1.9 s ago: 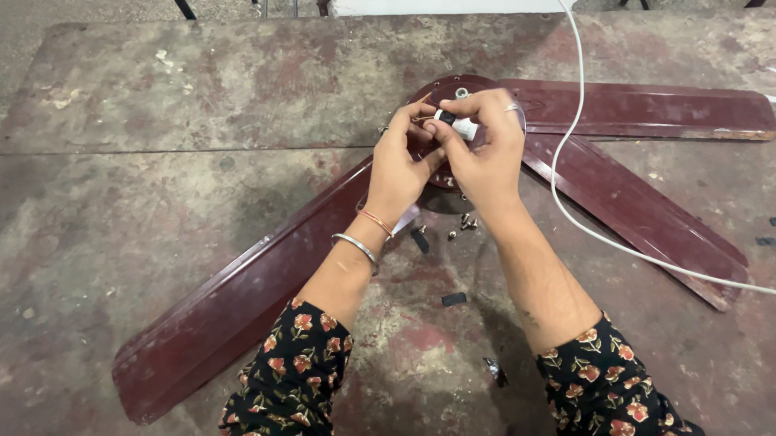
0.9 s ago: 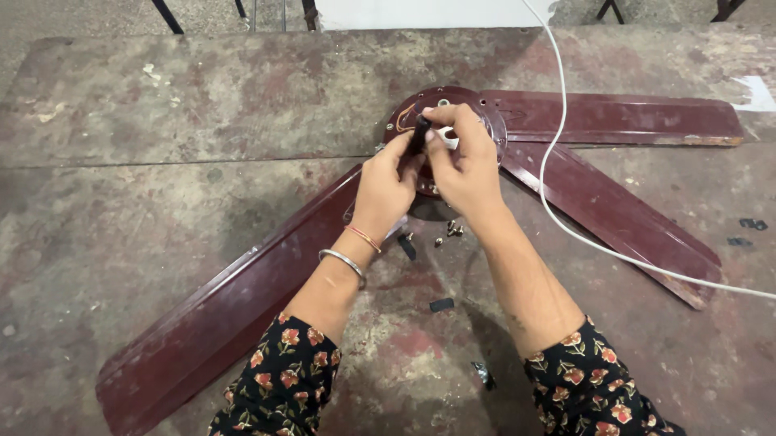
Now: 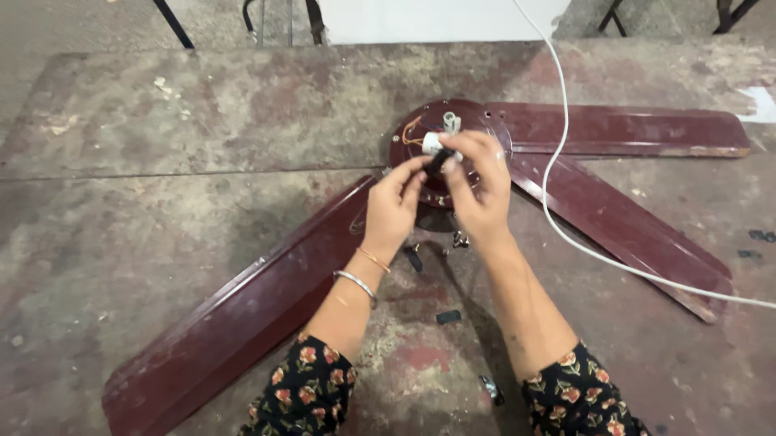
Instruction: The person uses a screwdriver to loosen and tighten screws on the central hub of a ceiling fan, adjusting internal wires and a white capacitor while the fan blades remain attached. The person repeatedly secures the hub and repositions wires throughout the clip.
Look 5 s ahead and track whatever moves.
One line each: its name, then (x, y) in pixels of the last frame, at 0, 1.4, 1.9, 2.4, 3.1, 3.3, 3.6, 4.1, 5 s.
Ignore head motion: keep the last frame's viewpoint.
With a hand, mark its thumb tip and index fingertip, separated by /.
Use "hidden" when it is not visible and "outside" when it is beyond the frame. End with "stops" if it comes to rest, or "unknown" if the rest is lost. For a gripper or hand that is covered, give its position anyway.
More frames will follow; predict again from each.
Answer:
black-handled screwdriver: (434, 165) (430, 182) (515, 179) (515, 183) stops
left hand: (422, 174)/(427, 159) (389, 188)/(378, 158) (413, 203)/(414, 187) (416, 195)/(406, 186) (408, 181)/(398, 172) (402, 209)/(410, 186) (405, 207)/(403, 195) (403, 197)/(397, 185) (419, 188)/(411, 187)
right hand: (450, 161)/(447, 141) (449, 201)/(452, 192) (470, 180)/(489, 186) (474, 185)/(490, 190) (469, 187)/(486, 184) stops

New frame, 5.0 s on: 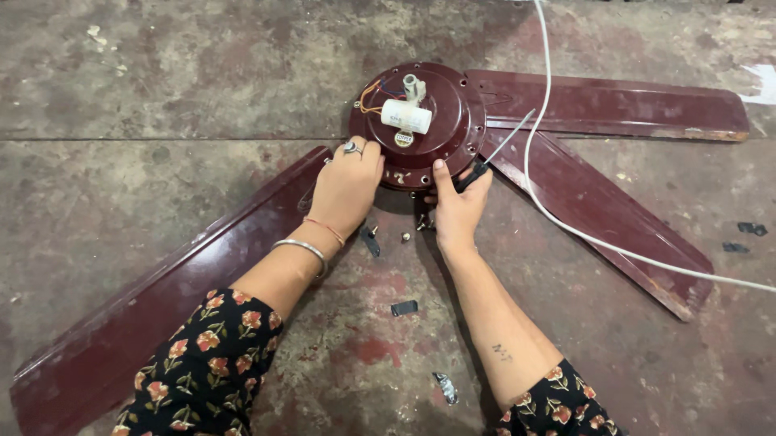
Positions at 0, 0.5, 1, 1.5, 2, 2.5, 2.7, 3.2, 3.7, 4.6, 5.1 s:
black-handled screwdriver: (487, 161) (488, 161) (488, 160) (490, 158) (490, 156) (460, 160) (450, 151) (408, 168) (398, 149) (389, 105) (383, 103)
maroon fan blade: (170, 298) (170, 298) (170, 298) (170, 298) (170, 298) (180, 297) (174, 307) (184, 301) (199, 286) stops
left hand: (382, 160)/(374, 159) (373, 169)/(366, 164) (376, 153)/(367, 162) (417, 240)/(406, 230) (413, 248)/(416, 228) (365, 174)/(341, 143) (370, 175)/(347, 145) (373, 180)/(344, 147) (381, 198)/(357, 159) (381, 204)/(377, 156) (380, 208)/(378, 158)
right hand: (440, 162)/(462, 164) (439, 163)/(461, 167) (441, 163)/(462, 163) (442, 161)/(462, 161) (449, 160)/(465, 172) (457, 179)/(468, 171) (444, 176)/(459, 173) (416, 192)/(425, 176) (402, 153)/(412, 122) (395, 103)/(413, 51) (393, 100)/(407, 55)

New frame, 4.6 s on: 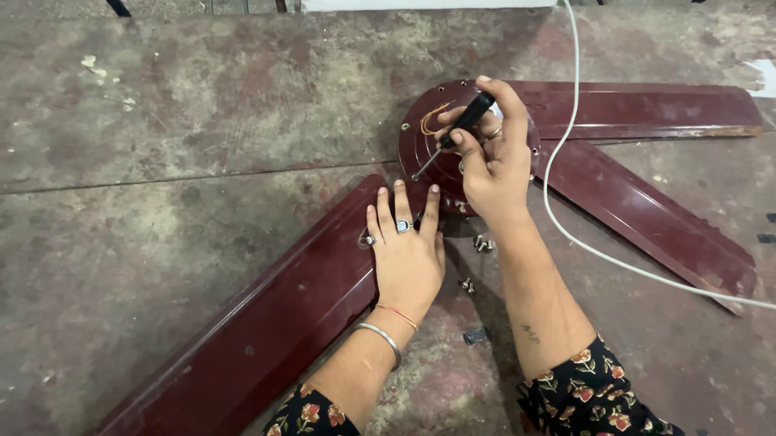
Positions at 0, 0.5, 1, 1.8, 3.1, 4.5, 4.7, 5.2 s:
black-handled screwdriver: (453, 136) (453, 136) (445, 137) (446, 145) (426, 142) (445, 144) stops
right hand: (457, 132)/(484, 82) (460, 131)/(484, 89) (444, 138)/(460, 92) (458, 128)/(450, 104) (436, 149)/(430, 121) (454, 135)/(472, 98) (437, 146)/(461, 110) (439, 146)/(459, 117)

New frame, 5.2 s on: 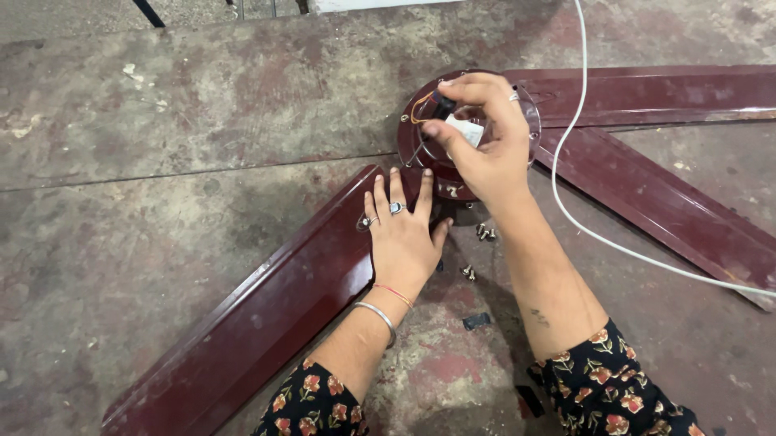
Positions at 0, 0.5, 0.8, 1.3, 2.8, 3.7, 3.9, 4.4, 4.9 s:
black-handled screwdriver: (432, 122) (433, 124) (414, 128) (414, 130) (376, 107) (387, 83) (371, 101) (391, 108) (407, 95)
left hand: (448, 220)/(425, 171) (413, 144)/(402, 91) (400, 140)/(414, 89) (417, 148)/(412, 94) (400, 96)/(381, 83) (414, 85)/(375, 77) (407, 97)/(379, 90) (416, 109)/(388, 99) (426, 103)/(407, 91)
right hand: (431, 127)/(448, 97) (446, 124)/(449, 100) (424, 139)/(423, 121) (416, 145)/(406, 117) (467, 115)/(458, 93) (463, 109)/(455, 81) stops

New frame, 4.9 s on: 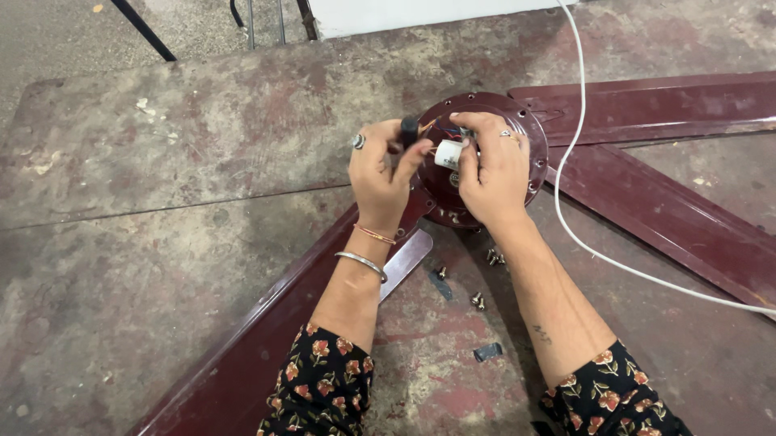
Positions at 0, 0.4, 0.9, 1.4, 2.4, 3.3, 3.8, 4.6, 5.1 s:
black-handled screwdriver: (409, 134) (403, 134) (397, 122) (399, 130) (384, 143) (390, 137) (389, 145) (420, 137) (418, 144)
left hand: (429, 141)/(409, 130) (421, 132)/(395, 137) (401, 127)/(413, 111) (419, 135)/(396, 125) (421, 142)/(408, 126) (418, 136)/(375, 138) (425, 131)/(377, 140) (413, 149)/(428, 105) (431, 158)/(405, 134)
right hand: (468, 146)/(457, 120) (468, 146)/(458, 120) (467, 144)/(457, 120) (466, 145)/(456, 121) (410, 179)/(412, 172) (432, 161)/(425, 130) (409, 175)/(427, 164) (420, 166)/(419, 159) (422, 174)/(427, 164)

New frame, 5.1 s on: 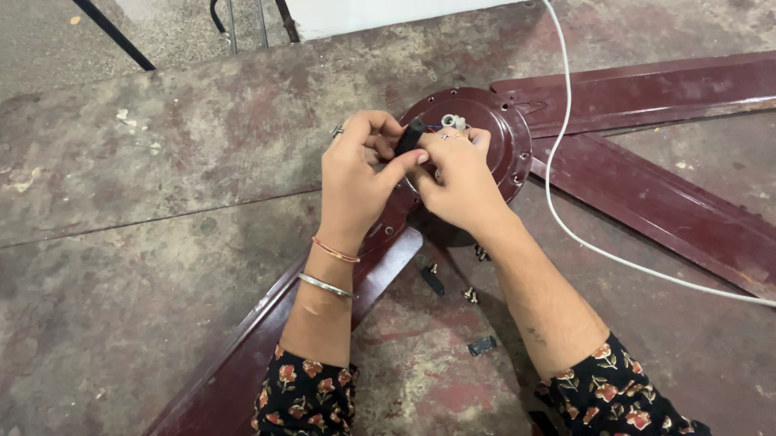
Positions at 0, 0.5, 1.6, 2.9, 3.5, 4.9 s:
black-handled screwdriver: (409, 140) (441, 118) (517, 122) (519, 127) (539, 132) (538, 128)
maroon fan motor hub with white capacitor: (458, 154) (458, 154) (472, 165) (464, 160) (468, 164) (454, 162)
maroon fan blade: (259, 344) (259, 344) (230, 405) (249, 365) stops
left hand: (422, 154)/(395, 131) (398, 147)/(386, 145) (368, 199)/(370, 194) (461, 254)/(455, 245) (420, 197)/(386, 167) (405, 192)/(400, 192)
right hand: (415, 171)/(419, 161) (449, 145)/(447, 132) (509, 143)/(523, 139) (506, 142)/(515, 142) (536, 142)/(549, 137) (519, 134)/(521, 143)

